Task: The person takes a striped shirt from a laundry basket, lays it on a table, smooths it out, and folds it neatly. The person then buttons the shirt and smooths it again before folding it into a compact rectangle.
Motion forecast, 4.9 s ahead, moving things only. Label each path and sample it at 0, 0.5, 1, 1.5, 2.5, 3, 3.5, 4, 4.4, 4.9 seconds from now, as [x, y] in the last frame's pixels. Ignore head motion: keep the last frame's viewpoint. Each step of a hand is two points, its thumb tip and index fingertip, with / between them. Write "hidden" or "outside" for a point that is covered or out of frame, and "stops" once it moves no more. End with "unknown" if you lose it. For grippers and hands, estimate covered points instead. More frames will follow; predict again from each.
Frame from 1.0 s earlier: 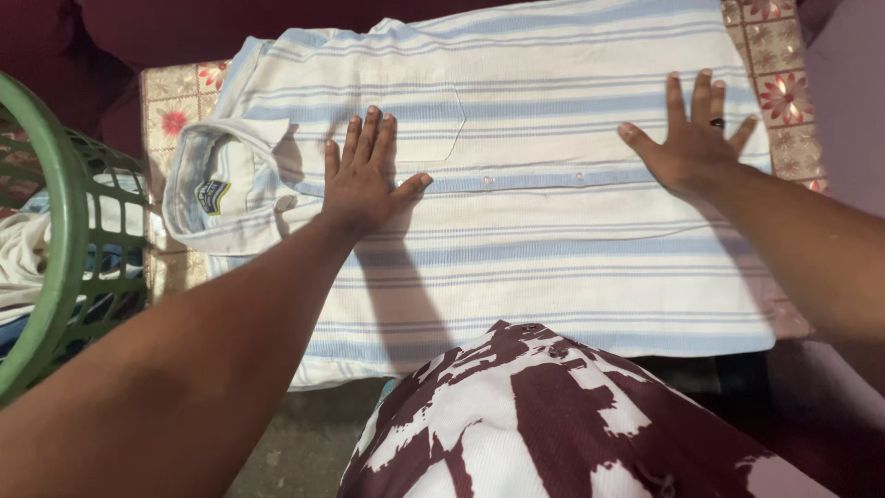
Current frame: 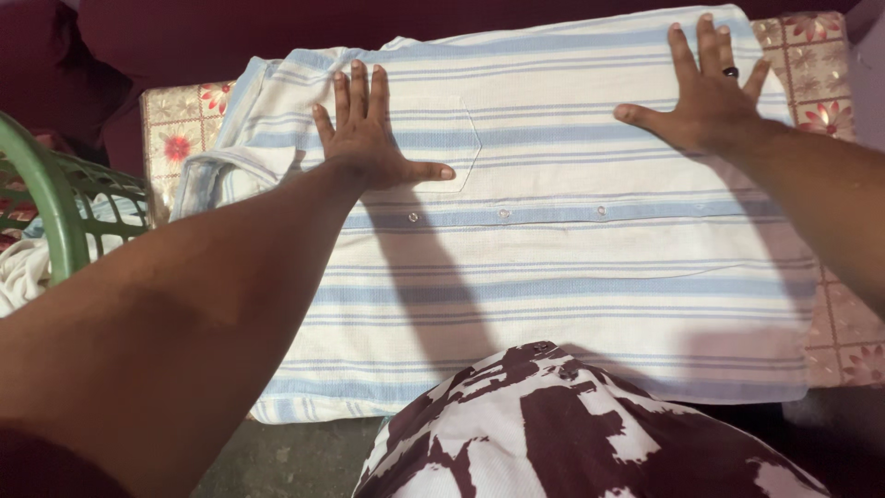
white and blue striped shirt: [501, 221] [501, 221] [501, 221] [501, 221] [449, 206] [458, 199] [434, 198] stops
left hand: [449, 179]/[377, 67] [408, 173]/[348, 120] [450, 239]/[410, 188] [422, 218]/[384, 164] [519, 216]/[516, 158] [543, 233]/[536, 153] [547, 236]/[532, 163] [539, 263]/[497, 196] [515, 231]/[478, 178] [521, 234]/[477, 166]
right hand: [617, 118]/[676, 26] [582, 190]/[622, 134] [523, 266]/[550, 199] [544, 223]/[584, 150] [575, 276]/[583, 264] [572, 277]/[579, 272] [564, 258]/[579, 241] [558, 242]/[590, 177] [546, 242]/[582, 169] [524, 236]/[544, 162]

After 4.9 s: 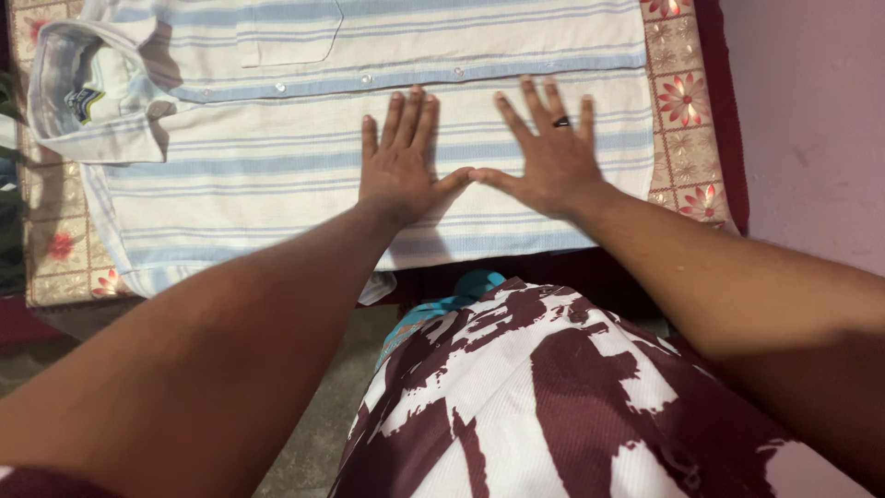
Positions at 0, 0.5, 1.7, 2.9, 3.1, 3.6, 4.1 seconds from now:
white and blue striped shirt: [368, 91] [368, 91] [368, 91] [368, 91] [368, 91] [368, 91] [345, 125]
left hand: [476, 172]/[431, 96] [408, 173]/[320, 117] [331, 163]/[276, 94] [349, 162]/[276, 55] [346, 158]/[273, 54] [291, 117]/[260, 68] [219, 191]/[171, 197]
right hand: [479, 174]/[502, 96] [552, 152]/[609, 90] [402, 161]/[415, 94] [368, 180]/[381, 89] [413, 156]/[436, 81] [544, 145]/[586, 94] [561, 137]/[603, 94]

